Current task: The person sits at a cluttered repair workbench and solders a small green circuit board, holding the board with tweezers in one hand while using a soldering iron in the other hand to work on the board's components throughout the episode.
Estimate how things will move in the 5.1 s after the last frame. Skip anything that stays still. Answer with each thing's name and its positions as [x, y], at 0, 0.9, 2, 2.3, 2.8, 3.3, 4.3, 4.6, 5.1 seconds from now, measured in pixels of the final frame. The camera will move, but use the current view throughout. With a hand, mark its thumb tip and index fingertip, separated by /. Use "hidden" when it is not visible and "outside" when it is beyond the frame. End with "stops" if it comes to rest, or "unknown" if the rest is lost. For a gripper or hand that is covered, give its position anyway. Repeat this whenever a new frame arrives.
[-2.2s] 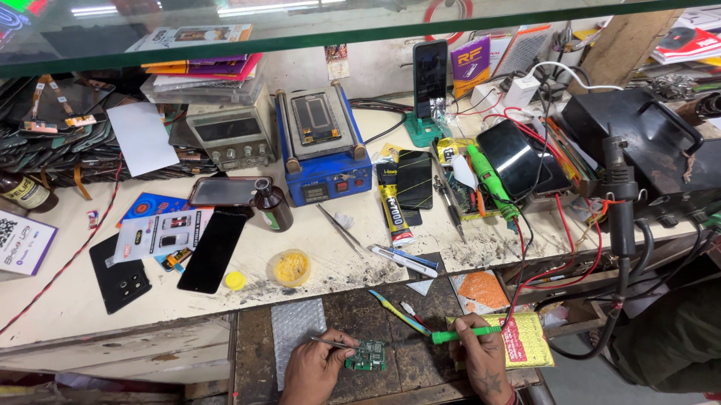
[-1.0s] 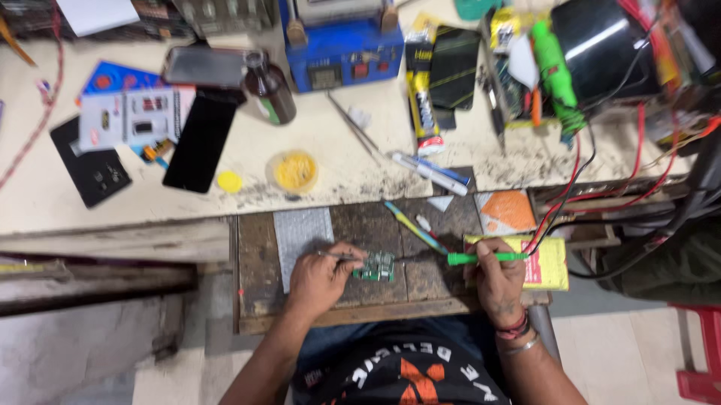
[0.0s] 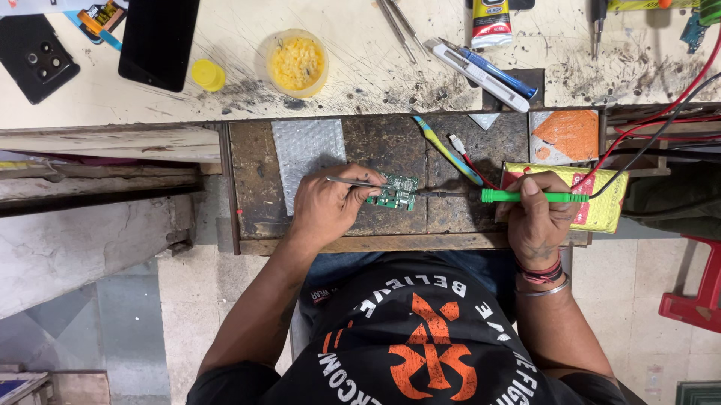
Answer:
right hand: [535, 182]/[522, 191] [524, 184]/[513, 192] [522, 185]/[511, 191] [522, 183]/[511, 191] [520, 185]/[509, 192] [524, 184]/[512, 192] [530, 184]/[517, 192] stops

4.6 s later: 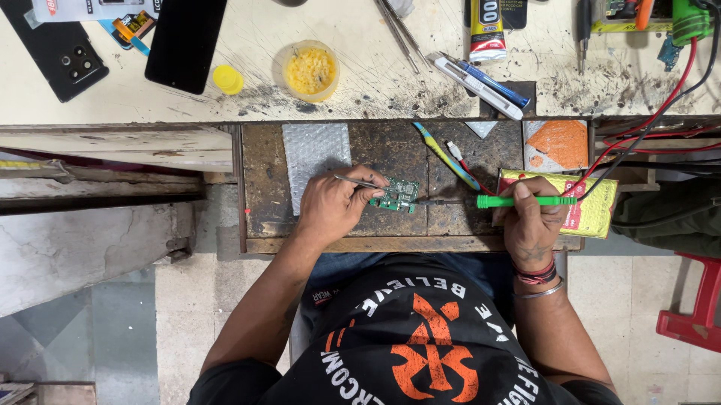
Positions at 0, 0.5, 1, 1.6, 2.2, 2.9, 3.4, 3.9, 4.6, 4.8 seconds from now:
left hand: [383, 189]/[379, 181] [383, 190]/[379, 182] [383, 190]/[379, 182] [385, 190]/[379, 182] [384, 190]/[379, 182] [379, 191]/[382, 183] [382, 195]/[380, 188] [382, 201]/[381, 193] stops

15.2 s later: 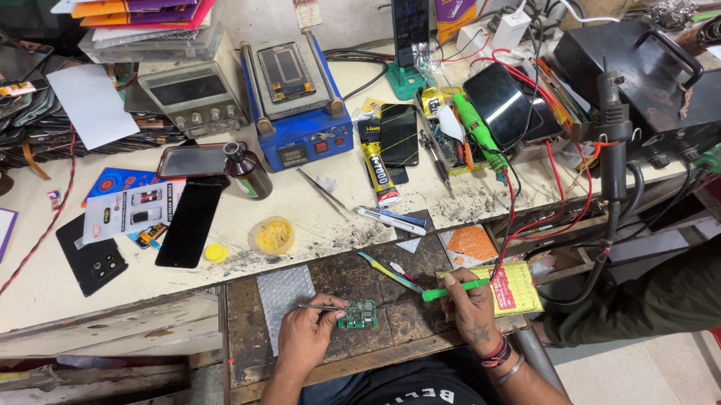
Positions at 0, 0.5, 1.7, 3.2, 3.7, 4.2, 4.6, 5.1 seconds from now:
left hand: [343, 311]/[340, 305] [338, 310]/[339, 303] [341, 308]/[337, 302] [341, 309]/[338, 304] [343, 311]/[339, 305] [342, 312]/[341, 306] [342, 303]/[341, 296] [357, 298]/[352, 293]

